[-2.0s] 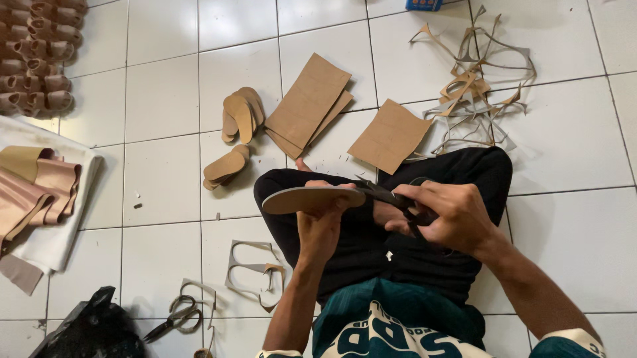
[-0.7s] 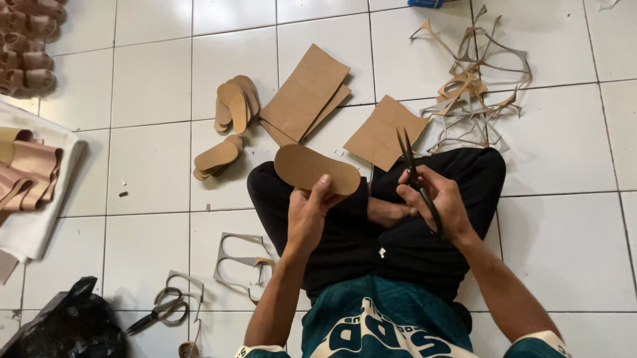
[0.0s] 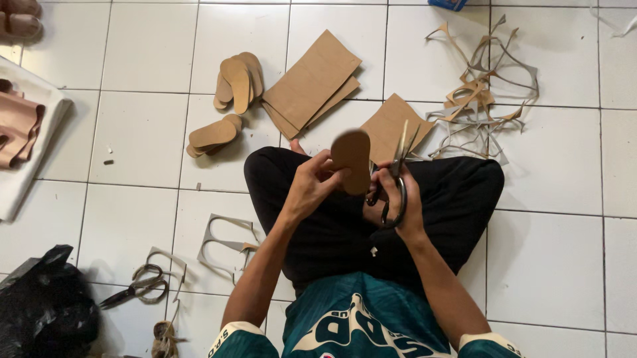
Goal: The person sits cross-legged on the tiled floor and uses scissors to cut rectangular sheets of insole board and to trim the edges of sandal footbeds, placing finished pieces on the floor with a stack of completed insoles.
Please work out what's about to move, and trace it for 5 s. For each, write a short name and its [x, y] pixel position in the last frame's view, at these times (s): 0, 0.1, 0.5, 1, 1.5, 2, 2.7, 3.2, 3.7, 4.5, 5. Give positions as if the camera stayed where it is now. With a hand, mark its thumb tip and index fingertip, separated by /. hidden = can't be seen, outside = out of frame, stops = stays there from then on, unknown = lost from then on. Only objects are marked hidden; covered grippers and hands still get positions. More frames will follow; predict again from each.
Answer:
black-handled scissors: [395, 174] [403, 176] [398, 183] [396, 207] [387, 221] [386, 226] [397, 216] [397, 207] [382, 212] [373, 211] [371, 211]
tan cut insole: [350, 162] [356, 183] [359, 215] [354, 215] [356, 227] [343, 227] [173, 104] [199, 131] [223, 132] [205, 123] [205, 123]
left hand: [348, 174]/[348, 162] [348, 181]/[353, 179] [354, 196]/[355, 168] [352, 192]/[355, 183] [352, 204]/[353, 196] [349, 215]/[349, 204] [193, 128]/[182, 125] [205, 124]/[185, 143] [230, 139]/[209, 114] [216, 134]/[167, 144] [193, 149]/[192, 146]
right hand: [384, 171]/[379, 167] [394, 170]/[381, 167] [368, 211]/[377, 185] [386, 212]/[395, 191] [379, 238]/[385, 206] [379, 244]/[391, 216] [387, 228]/[393, 211] [385, 215]/[390, 204] [370, 218]/[377, 207] [361, 216]/[369, 210] [361, 218]/[368, 211]

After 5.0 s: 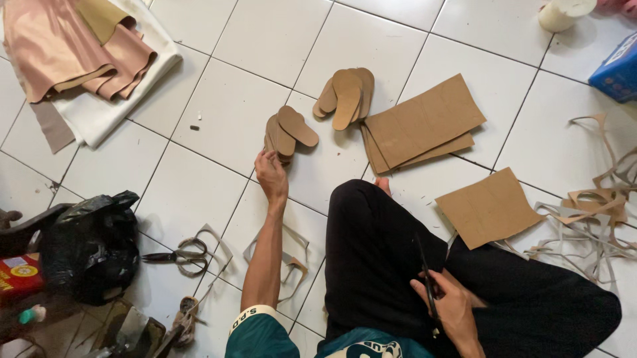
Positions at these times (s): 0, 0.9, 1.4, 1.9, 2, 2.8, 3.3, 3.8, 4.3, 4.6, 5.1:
black-handled scissors: [427, 280] [426, 272] [427, 271] [425, 270] [424, 268] [441, 264] [455, 275] [433, 252] [403, 266] [410, 269] [413, 270]
tan insole board sheet: [488, 208] [488, 208] [488, 208] [488, 208] [488, 208] [487, 215] [424, 224] [392, 207] [412, 187] [426, 204] [430, 209]
left hand: [274, 148]/[274, 144] [334, 127]/[318, 114] [348, 100]/[322, 95] [392, 139]/[355, 122] [395, 144]/[365, 128] [461, 218]/[438, 192] [370, 209]/[364, 189] [368, 230]/[361, 208] [364, 212]/[359, 185] [377, 226]/[367, 193] [383, 232]/[372, 196]
right hand: [414, 285]/[423, 278] [414, 270]/[413, 273] [416, 268]/[412, 276] [412, 261]/[409, 272] [411, 259]/[409, 271] [432, 254]/[425, 264] [441, 269]/[439, 258] [409, 251]/[421, 238] [390, 273]/[391, 245] [395, 277]/[393, 249] [402, 277]/[399, 275]

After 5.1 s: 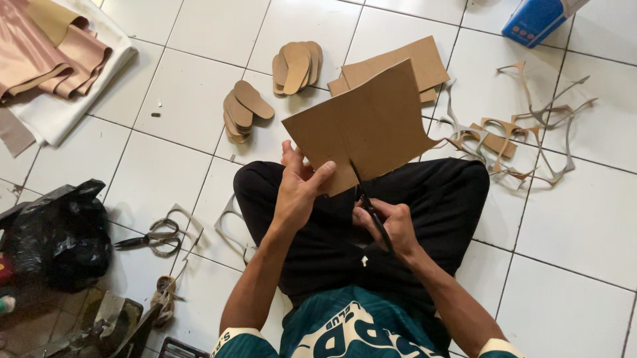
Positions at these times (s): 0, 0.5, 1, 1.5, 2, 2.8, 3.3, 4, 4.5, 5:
tan insole board sheet: [360, 127] [367, 140] [365, 150] [370, 156] [370, 160] [374, 173] [376, 177] [378, 181] [383, 186] [374, 180]
left hand: [330, 165]/[318, 137] [339, 172]/[329, 149] [332, 159]/[322, 142] [337, 175]/[333, 161] [339, 175]/[337, 163] [339, 175]/[339, 170] [342, 182]/[342, 179] [346, 189]/[347, 181] [347, 187]/[348, 182] [344, 177]/[345, 175]
right hand: [357, 209]/[355, 211] [358, 209]/[357, 212] [359, 215]/[356, 219] [359, 212]/[357, 208] [355, 213]/[361, 212] [356, 215]/[358, 202] [359, 209]/[358, 204] [359, 213]/[358, 204] [361, 215]/[362, 208] [357, 207]/[354, 191]

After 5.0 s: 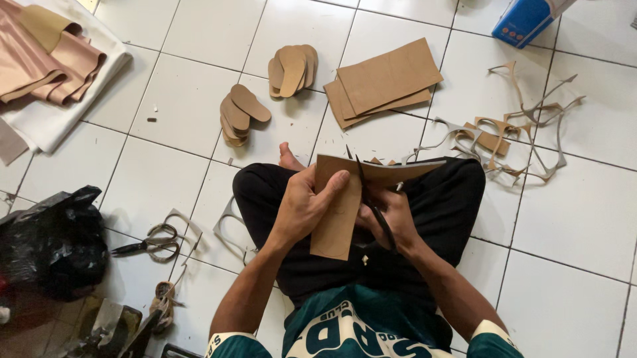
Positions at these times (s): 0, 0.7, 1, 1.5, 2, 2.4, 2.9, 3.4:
black-handled scissors: [369, 201] [371, 206] [368, 195] [340, 173] [338, 170] [342, 173] [345, 173] [344, 177]
tan insole board sheet: [375, 177] [376, 186] [373, 175] [355, 152] hidden hidden hidden hidden
small tan rectangular board piece: hidden hidden hidden [292, 156] [294, 170] [293, 170] [292, 170] [291, 164]
left hand: [344, 176]/[345, 174] [344, 181]/[343, 180] [330, 161]/[325, 171] [307, 143]/[287, 124] [315, 161]/[293, 141] [315, 161]/[293, 139] [315, 163]/[289, 137] [313, 158]/[284, 139]
right hand: [357, 206]/[354, 191] [358, 212]/[358, 204] [356, 199]/[357, 195] [327, 173]/[327, 164] [324, 172]/[325, 159] [326, 175]/[331, 171] [331, 179]/[332, 174] [331, 180]/[332, 175]

